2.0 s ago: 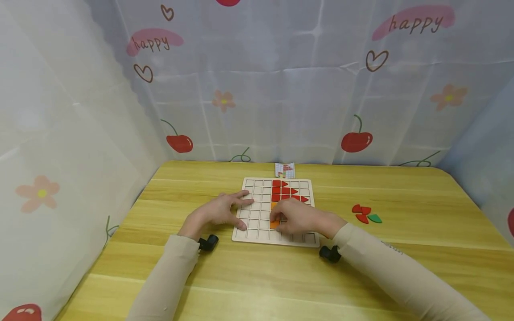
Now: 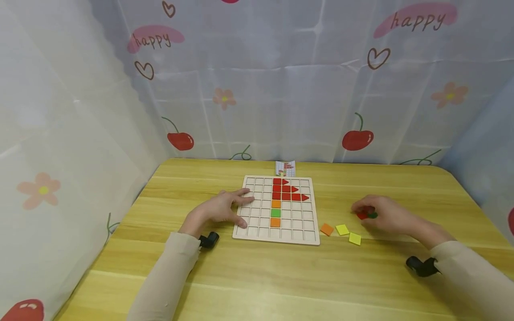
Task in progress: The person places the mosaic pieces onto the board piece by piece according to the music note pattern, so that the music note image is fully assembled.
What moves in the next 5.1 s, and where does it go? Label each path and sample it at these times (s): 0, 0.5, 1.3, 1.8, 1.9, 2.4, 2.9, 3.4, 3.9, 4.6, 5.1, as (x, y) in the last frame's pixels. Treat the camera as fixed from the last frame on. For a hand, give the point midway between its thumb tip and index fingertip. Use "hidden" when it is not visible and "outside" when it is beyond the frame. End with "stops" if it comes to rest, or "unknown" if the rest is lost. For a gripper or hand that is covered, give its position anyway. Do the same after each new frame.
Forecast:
red quarter-circle tile: (361, 216) (363, 217) (362, 222) (360, 222) (359, 222) (338, 216) (308, 218) (290, 221) (276, 229) stops
right hand: (357, 217) (361, 219) (361, 222) (358, 223) (357, 222) (337, 220) (307, 222) (288, 224) (275, 232) (275, 232) (297, 223)

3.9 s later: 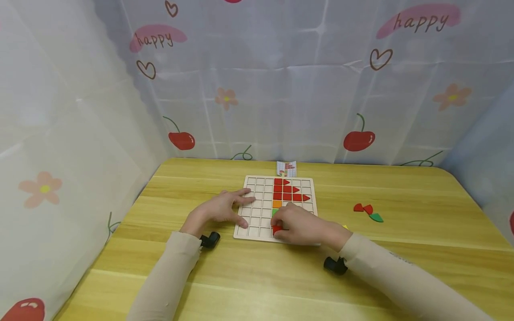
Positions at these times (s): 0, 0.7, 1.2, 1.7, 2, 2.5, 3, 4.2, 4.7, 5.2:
yellow square tile: (356, 240) (356, 240) (356, 240) (356, 240) (356, 240) (356, 240) (355, 234) (291, 221) (271, 228) (265, 231)
right hand: (276, 232) (277, 232) (298, 224) (325, 221) (340, 228) (353, 238) (355, 236) (293, 222) (274, 230) (266, 232)

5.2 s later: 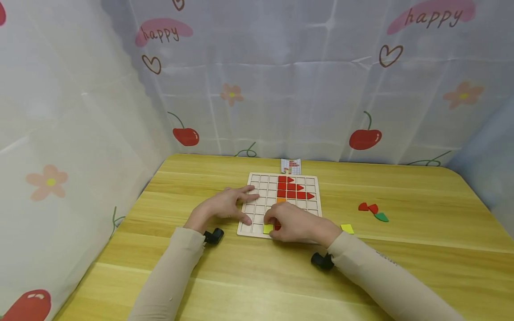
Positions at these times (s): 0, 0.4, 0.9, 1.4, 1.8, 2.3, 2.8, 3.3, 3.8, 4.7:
yellow square tile: (347, 228) (347, 228) (347, 228) (347, 228) (347, 228) (347, 229) (331, 222) (297, 216) (277, 216) (268, 220)
right hand: (270, 229) (273, 230) (295, 225) (322, 226) (338, 229) (347, 228) (333, 222) (299, 217) (277, 218) (271, 222)

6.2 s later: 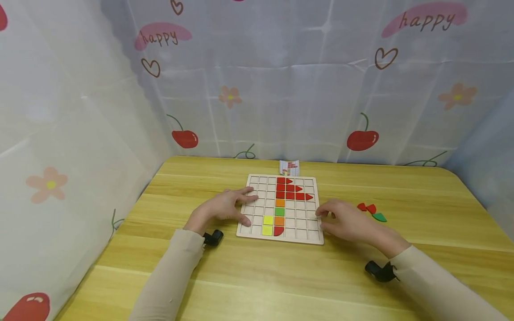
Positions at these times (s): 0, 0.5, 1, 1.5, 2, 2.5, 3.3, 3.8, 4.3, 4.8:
orange square tile: hidden (330, 228) (330, 225) (324, 217) (300, 214) (273, 212) (258, 219) stops
right hand: (320, 222) (330, 230) (332, 226) (324, 220) (302, 216) (273, 214) (259, 219) (260, 221) (271, 216) (309, 212)

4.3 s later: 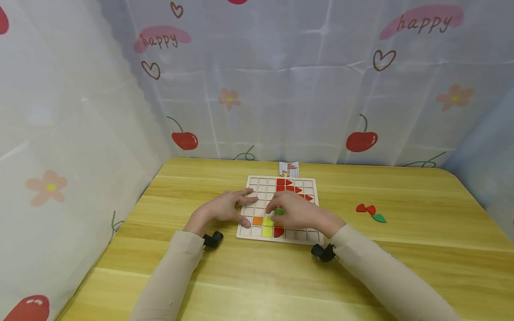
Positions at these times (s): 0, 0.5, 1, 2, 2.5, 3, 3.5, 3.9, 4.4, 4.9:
red quarter-circle tile: (370, 210) (370, 210) (371, 209) (371, 207) (360, 206) (333, 205) (313, 206) (305, 206) (292, 207) (277, 212)
right hand: (271, 217) (309, 213) (345, 208) (368, 210) (355, 207) (331, 208) (311, 208) (303, 211) (294, 209) (279, 210)

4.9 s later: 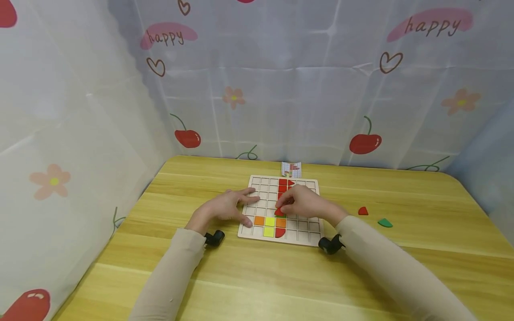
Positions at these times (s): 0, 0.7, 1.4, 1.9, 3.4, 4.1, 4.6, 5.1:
red quarter-circle tile: (279, 212) (261, 212) stops
red quarter-circle tile: (363, 211) (363, 211) (363, 211) (363, 211) (362, 209) (355, 215) stops
right hand: (281, 210) (263, 209) (263, 212) (277, 216) (361, 211) (355, 212) (353, 215) (352, 219)

